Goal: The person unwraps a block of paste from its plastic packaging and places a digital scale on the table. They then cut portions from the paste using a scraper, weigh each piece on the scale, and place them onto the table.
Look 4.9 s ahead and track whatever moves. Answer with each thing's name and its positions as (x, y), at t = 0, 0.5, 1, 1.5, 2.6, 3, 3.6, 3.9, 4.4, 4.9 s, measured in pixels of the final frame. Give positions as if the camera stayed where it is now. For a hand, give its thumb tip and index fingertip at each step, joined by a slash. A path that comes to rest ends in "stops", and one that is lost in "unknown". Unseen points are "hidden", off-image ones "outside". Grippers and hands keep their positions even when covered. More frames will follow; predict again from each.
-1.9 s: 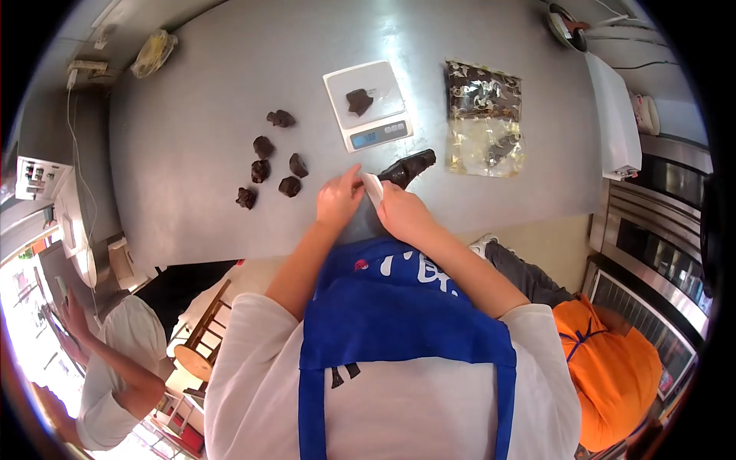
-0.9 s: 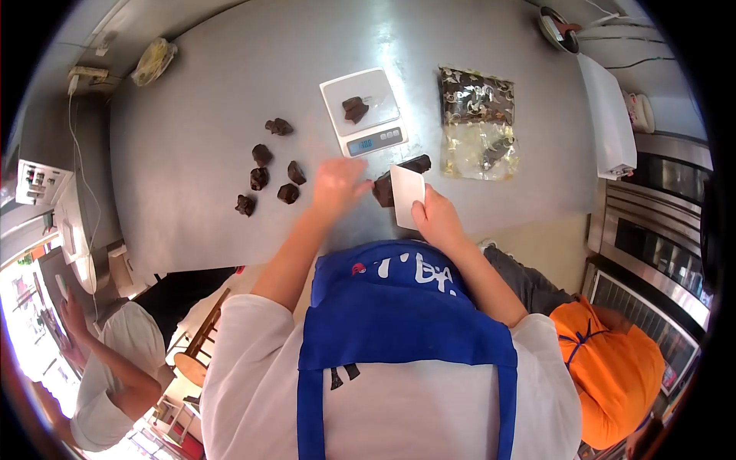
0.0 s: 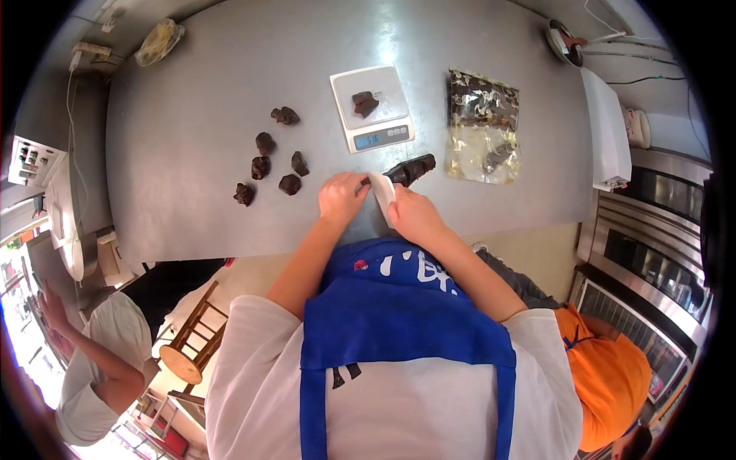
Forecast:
white plastic scraper: (382, 197) (385, 190) (409, 190) (384, 181) (370, 190) (398, 187) (393, 192) (382, 187) (399, 187) (410, 192)
dark brown paste portion: (365, 103) (365, 103) (365, 103) (365, 103) (365, 103) (365, 103) (365, 103) (365, 103) (365, 102) (323, 137)
dark brown paste portion: hidden hidden hidden (380, 193) (358, 196) (341, 194) (350, 196) (345, 198) (338, 201) (338, 201)
left hand: (368, 185)/(363, 178) (360, 151)/(358, 144) (376, 167)/(376, 146) (382, 209)/(370, 193) (360, 210)/(351, 179) (334, 187)/(334, 173) (363, 190)/(355, 179) (369, 185)/(367, 172) (368, 133)/(366, 117) (288, 115)/(321, 110)
right hand: (392, 205)/(396, 196) (397, 196)/(400, 189) (423, 202)/(423, 190) (395, 194)/(400, 186) (382, 204)/(386, 193) (407, 189)/(410, 178) (403, 199)/(409, 191) (389, 198)/(395, 188) (408, 194)/(414, 184) (418, 197)/(422, 185)

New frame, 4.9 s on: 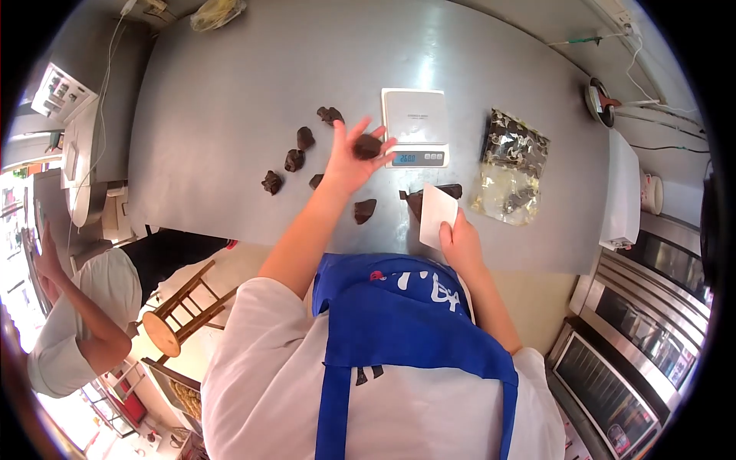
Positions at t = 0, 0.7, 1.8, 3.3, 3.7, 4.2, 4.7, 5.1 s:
white plastic scraper: (437, 216) (445, 213) (424, 195) (460, 217) (439, 205) (423, 208) (450, 221) (461, 219)
dark brown paste portion: (367, 146) (272, 129) stops
dark brown paste portion: (365, 210) (365, 210) (365, 210) (390, 102) (318, 87) stops
dark brown paste portion: hidden hidden hidden hidden hidden (401, 202) (372, 185) (385, 155)
left hand: (343, 118)/(373, 120) (355, 175)/(350, 147) (407, 206)/(397, 187) (397, 105)/(393, 92) (361, 117)/(355, 106) (409, 217)/(401, 195) (367, 164)/(381, 168) (421, 137)/(412, 111)
right hand: (444, 223)/(449, 213) (452, 222)/(459, 210) (423, 210)/(432, 204) (470, 227)/(474, 217) (448, 218)/(452, 209) (431, 209)/(435, 205) (462, 224)/(463, 212) (469, 228)/(473, 221)

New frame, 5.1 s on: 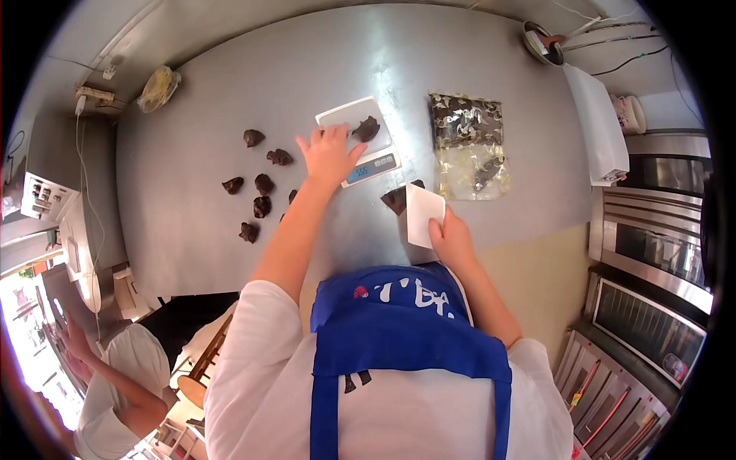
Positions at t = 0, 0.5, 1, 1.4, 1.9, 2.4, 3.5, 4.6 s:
white plastic scraper: (423, 214) (431, 210) (402, 197) (393, 213) (422, 214) (410, 203) (420, 213) (403, 215)
dark brown paste portion: (366, 129) (331, 101) (273, 129) stops
dark brown paste portion: (332, 177) (335, 134) (335, 134) (335, 134) (335, 134) (341, 137) (346, 157) (337, 128)
dark brown paste portion: hidden hidden hidden (367, 206) (356, 184) (367, 125) (367, 125) (381, 213)
left hand: (360, 149)/(344, 127) (341, 107)/(331, 89) (388, 219)/(380, 190) (380, 219)/(362, 200) (361, 169)/(365, 177) (334, 146)/(336, 125) (343, 139)/(346, 143) (385, 225)/(382, 201)
right hand: (433, 220)/(437, 212) (441, 213)/(444, 203) (407, 212)/(412, 201) (402, 212)/(403, 201) (431, 214)/(433, 202) (415, 204)/(421, 193) (428, 215)/(430, 205) (411, 222)/(414, 209)

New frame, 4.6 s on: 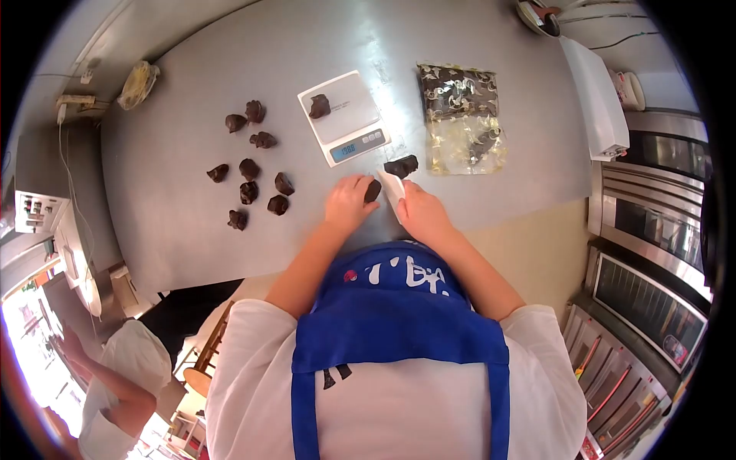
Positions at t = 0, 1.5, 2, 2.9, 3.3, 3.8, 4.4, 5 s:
white plastic scraper: (393, 193) (409, 187) (420, 186) (428, 181) (432, 180) (401, 194) (382, 203) (376, 197)
dark brown paste portion: (320, 106) (290, 141) (210, 153) (221, 157) stops
dark brown paste portion: (371, 191) (352, 109) (352, 109) (352, 109) (354, 104) (366, 189) (367, 203) (345, 189)
left hand: (375, 204)/(371, 178) (279, 138)/(299, 129) (219, 143)/(207, 146) (397, 165)/(393, 159) (380, 127)/(372, 101) (380, 200)/(357, 182) (370, 215)/(368, 190) (352, 196)/(340, 179)
right hand: (402, 200)/(405, 186) (419, 192)/(422, 177) (427, 193)/(432, 177) (436, 186)/(440, 174) (440, 184)/(443, 173) (412, 199)/(415, 186) (393, 220)/(394, 207) (387, 201)/(389, 188)

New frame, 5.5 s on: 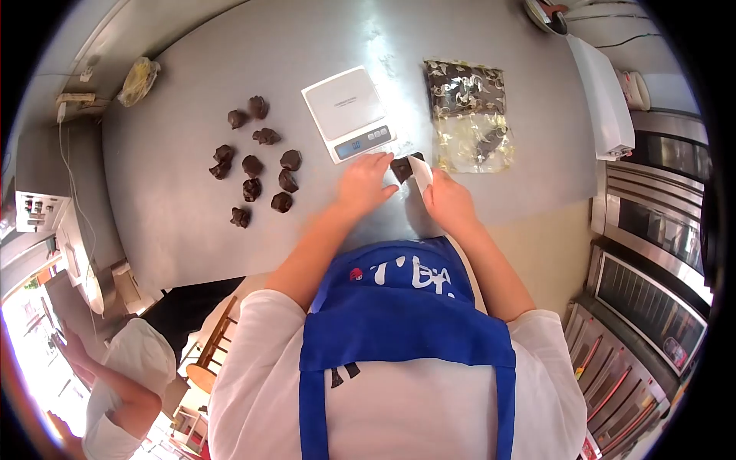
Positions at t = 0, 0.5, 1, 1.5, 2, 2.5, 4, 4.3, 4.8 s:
white plastic scraper: (421, 177) (415, 179) (432, 187) (424, 196) (391, 201) (395, 192) (402, 192) (408, 190) (408, 187)
dark brown paste portion: hidden (395, 170) (241, 218) stops
dark brown paste portion: (252, 166) (252, 166) (252, 166) (252, 166) (252, 166) (252, 166) (252, 166) (252, 166) (233, 164)
dark brown paste portion: (252, 189) (252, 189) (252, 189) (252, 189) (252, 189) (252, 189) (248, 188) (243, 200) (250, 200)
left hand: (394, 187)/(392, 157) (396, 184)/(396, 154) (406, 175)/(409, 141) (374, 201)/(371, 181) (376, 202)/(372, 193) (356, 170)/(353, 163) (255, 187)/(225, 180) (246, 199)/(224, 187) (241, 168)/(229, 158)
right hand: (429, 188)/(433, 175) (422, 176)/(421, 163) (440, 188)/(441, 179) (433, 195)/(433, 186) (402, 215)/(406, 204) (405, 192)/(410, 184) (410, 199)/(416, 186) (416, 197)/(421, 187) (417, 197)/(423, 186)

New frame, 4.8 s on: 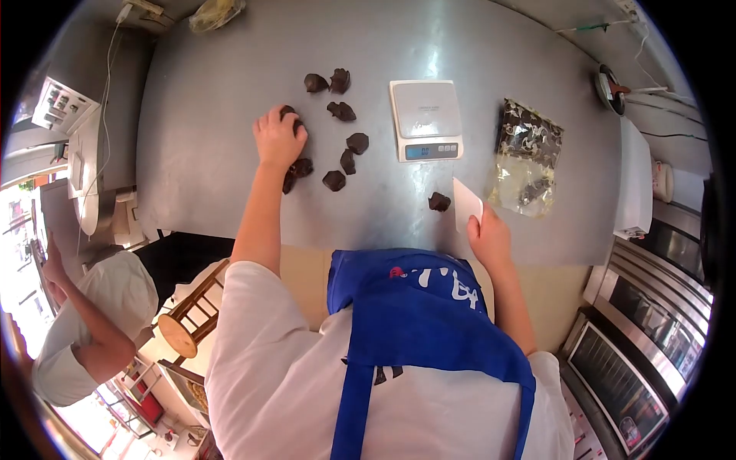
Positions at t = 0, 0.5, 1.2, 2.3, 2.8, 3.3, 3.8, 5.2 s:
white plastic scraper: (467, 206) (469, 207) (471, 215) (471, 233) (549, 239) (576, 218) (485, 221) (464, 208)
dark brown paste log: (439, 201) (439, 201) (439, 201) (416, 154) (433, 104) stops
dark brown paste portion: (342, 110) (340, 102) (334, 98) stops
small strip of dark paste: (534, 190) (534, 190) (534, 190) (534, 190) (534, 190) (533, 207) (443, 199) (445, 178)
left hand: (306, 133)/(297, 118) (354, 106)/(356, 82) (358, 168)/(368, 149) (433, 137)/(431, 141) (522, 221)/(528, 201) (535, 220)/(529, 214) (437, 208)/(441, 187) (433, 175)/(438, 160)
right hand: (472, 218)/(479, 209) (476, 219)/(482, 214) (479, 224)/(483, 219) (481, 243)/(484, 234) (553, 244)/(555, 240) (583, 223)/(580, 210) (497, 227)/(497, 213) (474, 212)/(475, 202)

